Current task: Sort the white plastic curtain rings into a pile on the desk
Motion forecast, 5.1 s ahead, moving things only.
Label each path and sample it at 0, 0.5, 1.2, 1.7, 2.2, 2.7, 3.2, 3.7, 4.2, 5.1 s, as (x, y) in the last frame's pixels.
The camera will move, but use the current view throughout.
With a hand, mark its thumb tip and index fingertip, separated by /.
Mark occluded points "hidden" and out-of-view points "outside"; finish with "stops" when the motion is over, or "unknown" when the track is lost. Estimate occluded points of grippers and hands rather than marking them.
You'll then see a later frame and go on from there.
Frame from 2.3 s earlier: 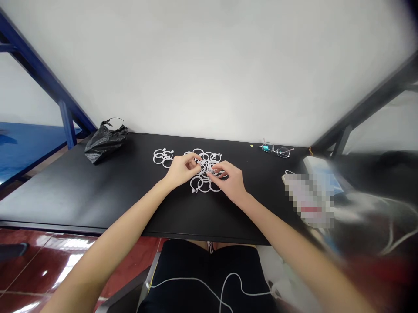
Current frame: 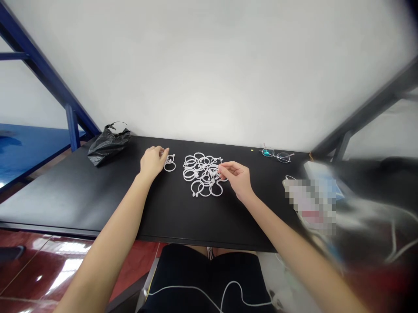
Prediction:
white plastic curtain ring: hidden hidden hidden hidden (192, 161) (210, 173) (209, 176) (157, 153) (155, 156) (151, 162)
left hand: (168, 150)/(166, 153) (167, 148)/(166, 153) (166, 161)/(165, 157) (168, 158)/(166, 160) (196, 158)/(196, 159) (212, 170)/(211, 168) (210, 171)/(207, 168) (165, 149)/(164, 148) (158, 156)/(159, 153) (192, 171)/(197, 170)
right hand: (219, 166)/(220, 167) (218, 167)/(219, 168) (217, 168)/(218, 169) (217, 168)/(218, 170) (213, 173)/(215, 165) (205, 182)/(207, 167) (204, 184)/(203, 172) (215, 171)/(215, 164) (215, 170)/(214, 167) (216, 170)/(214, 168)

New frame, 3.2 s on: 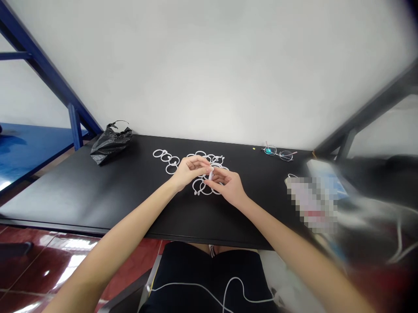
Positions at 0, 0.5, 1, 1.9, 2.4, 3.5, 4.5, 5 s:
white plastic curtain ring: (211, 174) (158, 151) (157, 155) (153, 161) stops
white plastic curtain ring: hidden hidden hidden (194, 170) (199, 170) (205, 170) (197, 164) (202, 168)
left hand: (212, 170)/(209, 166) (167, 148)/(166, 146) (160, 154)/(160, 152) (193, 170)/(198, 169) (203, 165)/(204, 166) (205, 157)/(208, 166) (200, 159)/(203, 159) (198, 166)/(203, 171)
right hand: (205, 182)/(205, 170) (216, 169)/(216, 162) (217, 169)/(216, 166) (217, 168)/(215, 167) (213, 174)/(213, 167) (210, 177)/(212, 169) (222, 165)/(225, 165) (208, 181)/(207, 170)

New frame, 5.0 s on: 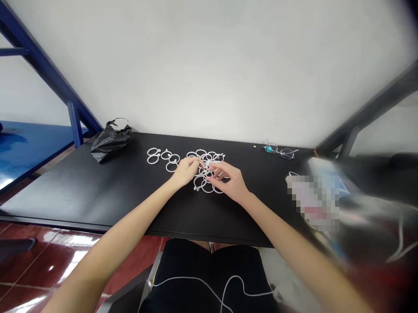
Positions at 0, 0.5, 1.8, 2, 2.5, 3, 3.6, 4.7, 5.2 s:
white plastic curtain ring: (202, 167) (207, 169) (171, 151) (170, 152) (167, 157) (163, 163) stops
white plastic curtain ring: hidden hidden hidden hidden hidden (205, 168) (205, 166) (180, 154) (174, 154)
left hand: (198, 164)/(203, 170) (208, 169)/(210, 168) (177, 145)/(174, 153) (175, 148)/(170, 153) (173, 151)/(166, 153) (210, 175)/(211, 160) (210, 173)/(209, 164) (183, 154)/(178, 152) (176, 151)/(176, 149)
right hand: (208, 179)/(207, 168) (212, 173)/(210, 175) (221, 167)/(218, 168) (220, 169)/(217, 170) (217, 171)/(215, 171) (215, 171)/(213, 174) (215, 171)/(212, 169) (213, 173)/(213, 162) (215, 172)/(212, 163)

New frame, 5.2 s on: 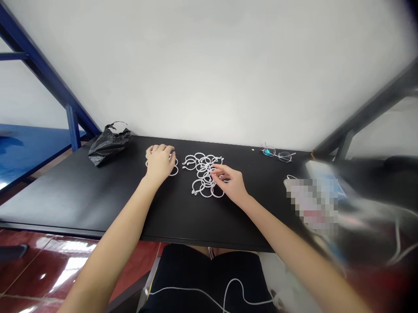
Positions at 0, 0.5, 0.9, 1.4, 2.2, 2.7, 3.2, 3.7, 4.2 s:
white plastic curtain ring: hidden (195, 165) (197, 168) (208, 167) (204, 169) (205, 171) (205, 172) (201, 167) (173, 160)
left hand: (175, 153)/(175, 151) (194, 167)/(200, 168) (199, 168)/(200, 169) (207, 169)/(205, 163) (208, 171)/(204, 171) (213, 177)/(213, 166) (209, 171)/(207, 173) (206, 168)/(202, 169) (182, 163)/(173, 159)
right hand: (214, 175)/(211, 166) (214, 175)/(211, 167) (214, 175)/(211, 167) (210, 177)/(211, 165) (214, 174)/(213, 170) (212, 174)/(211, 173) (212, 175)/(211, 173) (214, 171)/(213, 168) (226, 167)/(224, 166)

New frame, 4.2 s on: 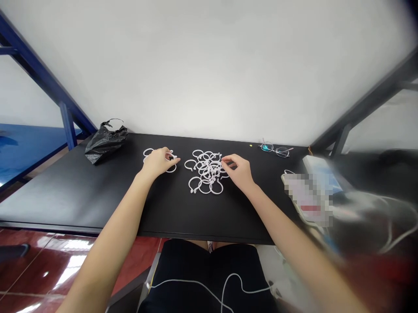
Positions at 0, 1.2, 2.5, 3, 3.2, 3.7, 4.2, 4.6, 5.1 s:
white plastic curtain ring: hidden (205, 169) (207, 169) (177, 151) (162, 153) hidden hidden hidden hidden
white plastic curtain ring: (190, 164) (190, 164) (190, 164) (190, 164) (190, 164) (190, 164) (191, 164) (203, 167) (205, 167)
left hand: (179, 160)/(171, 156) (211, 181)/(210, 162) (212, 174)/(211, 172) (182, 152)/(177, 149) (168, 153)/(161, 153) (187, 163)/(189, 160) (189, 167)/(193, 167) (205, 172)/(206, 172) (208, 172)/(210, 166)
right hand: (223, 163)/(221, 162) (218, 166)/(217, 165) (212, 167)/(212, 168) (215, 164)/(215, 162) (213, 166)/(213, 165) (215, 163)/(215, 164) (214, 164)/(214, 165) (206, 174)/(205, 167) (211, 169)/(207, 167)

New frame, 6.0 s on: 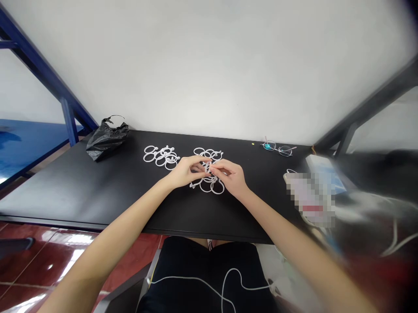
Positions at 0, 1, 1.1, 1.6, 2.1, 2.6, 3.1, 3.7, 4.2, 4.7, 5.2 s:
white plastic curtain ring: (206, 166) (174, 152) hidden hidden hidden hidden hidden hidden hidden hidden hidden
white plastic curtain ring: (195, 180) (195, 180) (195, 180) (195, 180) (200, 174) (205, 164) (203, 163) (199, 165) (196, 163) (174, 153) (171, 157)
left hand: (209, 176)/(212, 162) (180, 154)/(174, 149) (178, 155)/(171, 151) (189, 162)/(194, 158) (202, 172)/(205, 168) (205, 161)/(205, 156) (211, 168)/(209, 161) (208, 168)/(200, 168) (203, 161)/(199, 168) (178, 150)/(171, 149) (204, 168)/(202, 167)
right hand: (212, 170)/(210, 170) (218, 161)/(214, 159) (217, 162)/(213, 160) (215, 164)/(212, 161) (214, 165)/(212, 162) (210, 170)/(210, 163) (210, 169)/(210, 166) (208, 171)/(210, 170) (213, 164)/(214, 165) (215, 163)/(215, 165) (217, 160)/(215, 164)

